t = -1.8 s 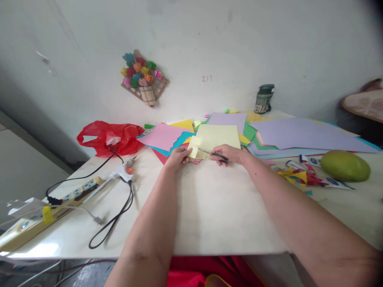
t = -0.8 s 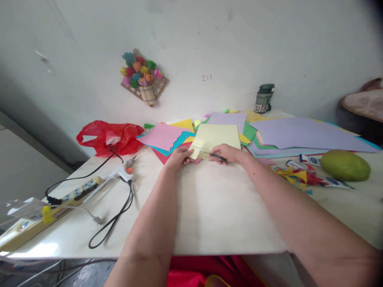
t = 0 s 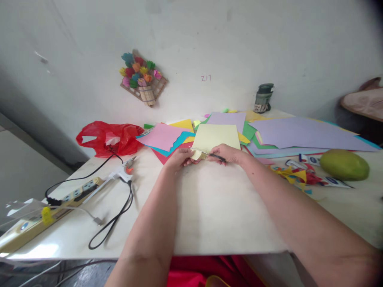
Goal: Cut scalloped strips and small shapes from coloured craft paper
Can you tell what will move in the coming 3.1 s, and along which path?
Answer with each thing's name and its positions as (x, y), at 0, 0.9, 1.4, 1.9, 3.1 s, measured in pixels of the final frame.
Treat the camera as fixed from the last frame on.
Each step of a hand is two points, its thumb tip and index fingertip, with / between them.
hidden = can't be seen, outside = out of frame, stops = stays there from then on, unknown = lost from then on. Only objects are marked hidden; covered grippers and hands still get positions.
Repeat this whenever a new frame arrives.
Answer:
black-handled scissors: (213, 155) (214, 146) (217, 146) (216, 138) (212, 142)
left hand: (197, 151)/(196, 158) (200, 151)/(196, 152) (201, 157)/(199, 146) (193, 146)/(187, 141) (193, 149)/(192, 152)
right hand: (204, 161)/(211, 161) (207, 152)/(212, 152) (208, 148)/(214, 151) (212, 148)/(215, 142) (214, 148)/(214, 143)

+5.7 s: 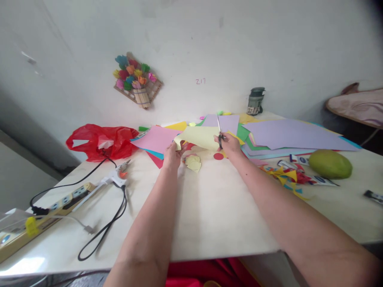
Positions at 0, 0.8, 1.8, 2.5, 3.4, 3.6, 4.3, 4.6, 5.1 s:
black-handled scissors: (220, 134) (218, 139) (209, 135) (213, 146) (204, 155) (204, 152) (201, 156) stops
pale yellow paper sheet: (199, 137) (198, 140) (195, 135) (168, 133) (167, 141) (167, 142) (170, 143) stops
left hand: (176, 138)/(179, 138) (173, 143)/(177, 141) (188, 144)/(194, 146) (173, 145)/(174, 143) unknown
right hand: (215, 137)/(216, 134) (212, 145)/(216, 140) (205, 146)/(205, 136) (204, 142)/(208, 142) (195, 151)/(201, 159) (197, 146)/(200, 155) (192, 150)/(197, 159) stops

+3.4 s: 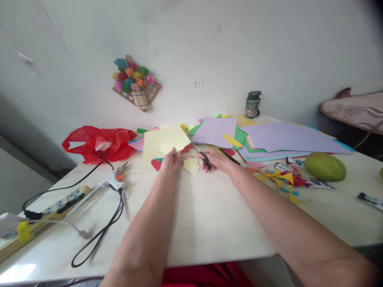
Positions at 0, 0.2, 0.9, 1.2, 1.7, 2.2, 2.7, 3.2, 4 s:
pale yellow paper sheet: (165, 143) (165, 145) (169, 145) (169, 146) (171, 145) (170, 145) (171, 141) (176, 139) (177, 139)

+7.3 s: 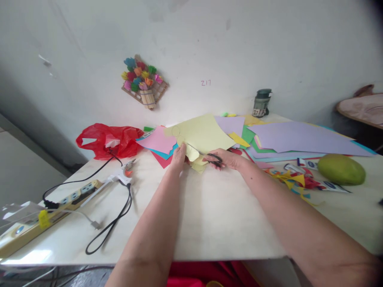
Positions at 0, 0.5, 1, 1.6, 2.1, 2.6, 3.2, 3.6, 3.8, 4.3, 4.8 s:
pale yellow paper sheet: hidden hidden (198, 137) (195, 138) (192, 139) (190, 140) (192, 140) stops
right hand: (203, 158)/(205, 164) (203, 161)/(211, 164) (204, 162)/(208, 164) (203, 158)/(207, 162) (204, 157)/(208, 161) (200, 157)/(209, 160) (203, 159)/(210, 161) (204, 158)/(208, 161) (206, 156)/(208, 160) (205, 158)/(211, 160) (207, 160)/(214, 160)

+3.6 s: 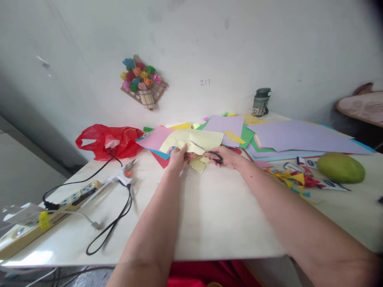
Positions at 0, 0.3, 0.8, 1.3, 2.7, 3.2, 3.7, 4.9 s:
pale yellow paper sheet: (193, 140) (195, 140) (195, 140) (194, 139) hidden hidden (203, 139) (204, 138)
right hand: (204, 158)/(208, 160) (206, 156)/(208, 160) (205, 158)/(211, 160) (207, 159)/(214, 160) (200, 166)/(201, 164) (204, 160)/(204, 164) (202, 160)/(206, 164) (200, 160)/(208, 163)

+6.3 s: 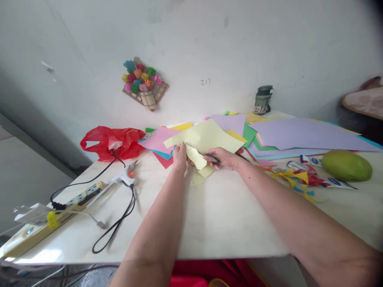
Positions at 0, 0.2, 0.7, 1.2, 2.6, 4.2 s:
pale yellow paper sheet: (205, 138) (202, 138) (201, 137) (197, 137) stops
left hand: (184, 140)/(184, 149) (187, 140)/(186, 149) (192, 142)/(191, 148) (194, 142)/(194, 153) (186, 143)/(188, 148) (186, 141)/(185, 148)

